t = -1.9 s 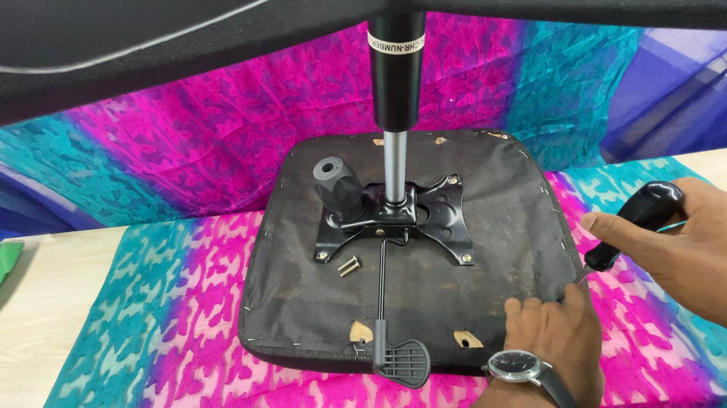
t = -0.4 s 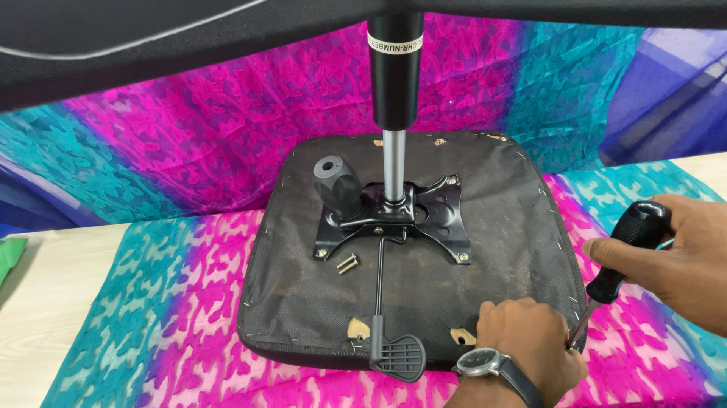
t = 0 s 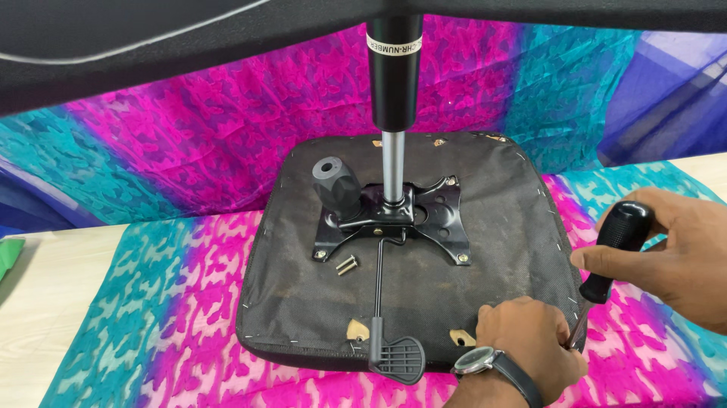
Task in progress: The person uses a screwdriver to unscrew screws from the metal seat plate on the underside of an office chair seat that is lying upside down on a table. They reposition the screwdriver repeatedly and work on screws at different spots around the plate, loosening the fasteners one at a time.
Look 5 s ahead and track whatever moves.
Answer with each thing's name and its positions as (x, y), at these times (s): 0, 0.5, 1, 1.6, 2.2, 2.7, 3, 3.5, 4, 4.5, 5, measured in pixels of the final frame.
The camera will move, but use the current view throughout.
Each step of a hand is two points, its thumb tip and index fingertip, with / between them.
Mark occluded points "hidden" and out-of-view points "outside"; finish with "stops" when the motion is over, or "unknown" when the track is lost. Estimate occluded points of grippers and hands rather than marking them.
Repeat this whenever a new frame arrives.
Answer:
black-handled screwdriver: (604, 270) (611, 274) (619, 276) (617, 273) (631, 285) (623, 277) (617, 275) (617, 274) (621, 269) (615, 268) (630, 279)
left hand: (576, 362)/(559, 363) (578, 365)/(562, 351) (603, 326)/(586, 323) (611, 321)/(579, 307) (601, 336)/(584, 327) (600, 332)/(585, 309) (653, 334)/(595, 298) (622, 311)/(613, 283) (662, 315)/(607, 287) (627, 304)/(617, 286) (670, 325)/(602, 301)
right hand: (581, 260)/(613, 241) (630, 241)/(604, 201) (608, 227)/(651, 228) (611, 227)/(627, 206) (626, 231)/(644, 239) (629, 235)/(645, 213) (603, 224)/(652, 233) (644, 234)/(623, 208) (618, 227)/(674, 238) (633, 235)/(629, 203) (633, 228)/(700, 242)

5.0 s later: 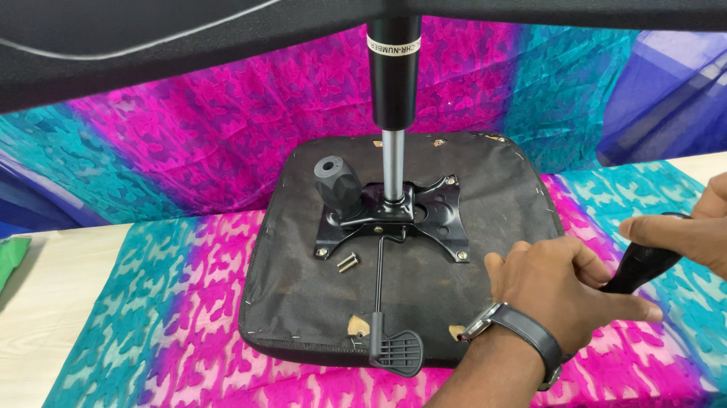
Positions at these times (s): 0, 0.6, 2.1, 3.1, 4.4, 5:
black-handled screwdriver: (627, 277) (624, 278) (624, 273) (627, 272) (605, 261) (592, 256)
left hand: (663, 320)/(598, 297) (622, 318)/(618, 289) (653, 317)/(608, 293) (675, 321)/(606, 275) (633, 303)/(592, 289) (591, 294)/(573, 235)
right hand: (630, 227)/(696, 240) (656, 257)/(647, 226) (641, 261)/(611, 240) (647, 276)/(614, 250) (617, 252)/(587, 230) (582, 227)/(581, 194)

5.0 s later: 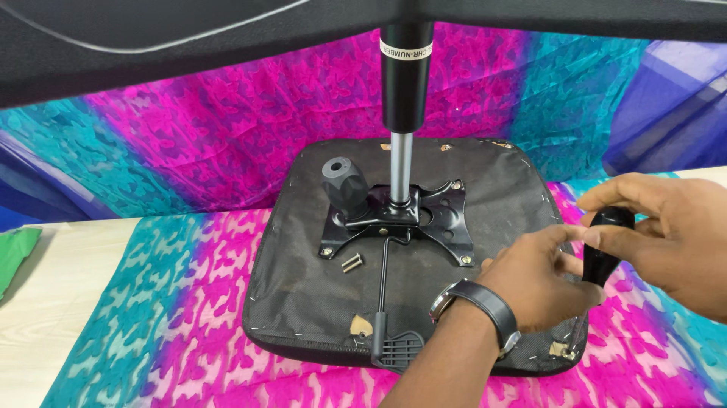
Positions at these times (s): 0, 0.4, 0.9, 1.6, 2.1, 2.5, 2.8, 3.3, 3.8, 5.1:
black-handled screwdriver: (599, 265) (598, 267) (592, 267) (603, 277) (608, 276) (618, 279) (611, 278) (644, 292) (632, 296) (642, 299)
left hand: (597, 303)/(580, 244) (625, 305)/(593, 274) (597, 299)/(587, 277) (621, 321)/(582, 294) (618, 315)/(600, 293) (630, 318)/(602, 290) (614, 311)/(604, 296) (659, 336)/(617, 302) (626, 339)/(617, 306) (628, 334)/(627, 302)
right hand: (589, 237)/(589, 204) (578, 229)/(641, 223) (598, 243)/(589, 205) (593, 239)/(646, 252) (609, 243)/(618, 217) (601, 237)/(655, 247) (621, 258)/(609, 216) (640, 255)/(670, 263) (626, 275)/(623, 232) (649, 283)/(639, 248)

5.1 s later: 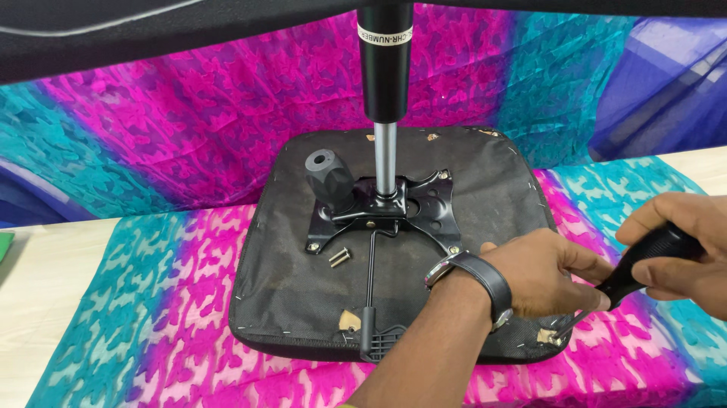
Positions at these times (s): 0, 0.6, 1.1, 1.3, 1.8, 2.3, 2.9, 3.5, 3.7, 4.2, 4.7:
black-handled screwdriver: (625, 281) (618, 275) (625, 290) (618, 287) (619, 279) (610, 279) (622, 277) (618, 278) (618, 276) (597, 270) (604, 262)
left hand: (611, 317)/(611, 285) (644, 332)/(588, 299) (628, 330)/(626, 292) (611, 325)/(596, 281) (628, 325)/(599, 284) (618, 327)/(599, 283) (642, 325)/(603, 291) (621, 315)/(596, 275) (642, 332)/(599, 298) (587, 307)/(598, 287) (641, 314)/(569, 286)
right hand: (632, 265)/(623, 231) (622, 263)/(626, 258) (642, 280)/(631, 228) (630, 263)/(635, 249) (621, 276)/(632, 258) (617, 265)/(622, 234) (611, 241)/(624, 263) (620, 244)/(668, 250) (606, 241)/(679, 277) (635, 247)/(618, 189) (595, 239)/(624, 227)

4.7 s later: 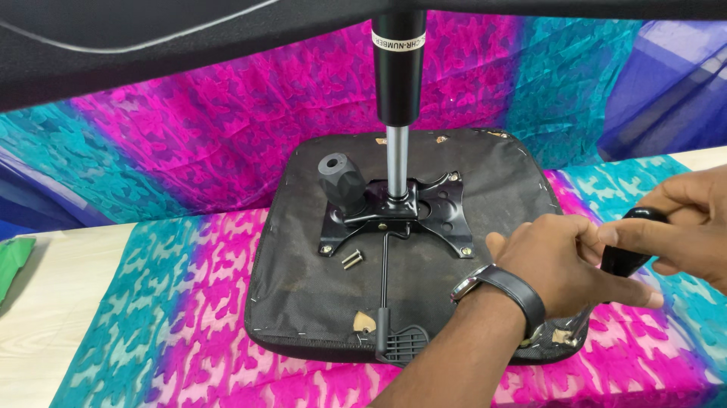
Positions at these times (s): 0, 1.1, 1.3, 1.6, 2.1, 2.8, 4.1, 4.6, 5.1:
black-handled screwdriver: (619, 261) (638, 266) (636, 260) (638, 266) (641, 270) (641, 267) (630, 261) (632, 265) (624, 263)
left hand: (659, 312)/(585, 284) (663, 317)/(623, 287) (654, 297)/(633, 263) (661, 317)/(632, 270) (655, 317)/(610, 289) (651, 313)/(609, 287) (566, 348)/(571, 346) (585, 361)/(563, 332) (574, 336)/(564, 330)
right hand: (610, 238)/(639, 226) (641, 224)/(703, 253) (651, 236)/(662, 207) (663, 231)/(673, 211) (653, 233)/(697, 211) (634, 216)/(691, 249) (658, 225)/(694, 241) (657, 232)/(706, 252) (643, 234)/(683, 245)

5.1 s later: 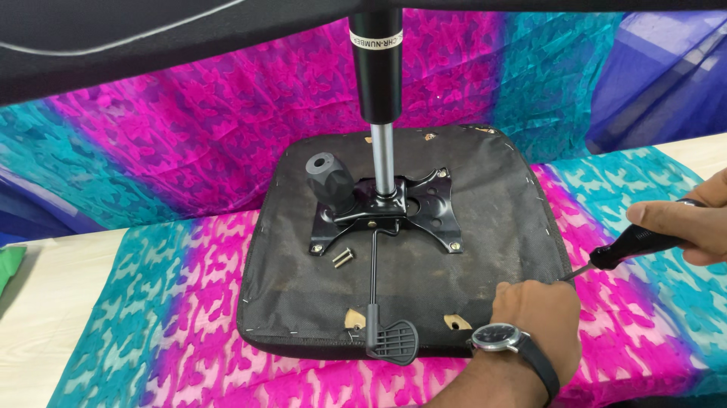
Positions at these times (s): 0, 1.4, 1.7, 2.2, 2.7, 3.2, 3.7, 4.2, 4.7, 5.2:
left hand: (566, 326)/(557, 321) (561, 324)/(554, 316) (571, 335)/(559, 324) (576, 326)/(572, 324) (570, 331)/(566, 336) (580, 338)/(564, 322) (571, 327)/(575, 324) (570, 326)/(579, 324) (578, 341)/(573, 336) (588, 327)/(588, 326)
right hand: (634, 223)/(674, 233) (641, 233)/(690, 230) stops

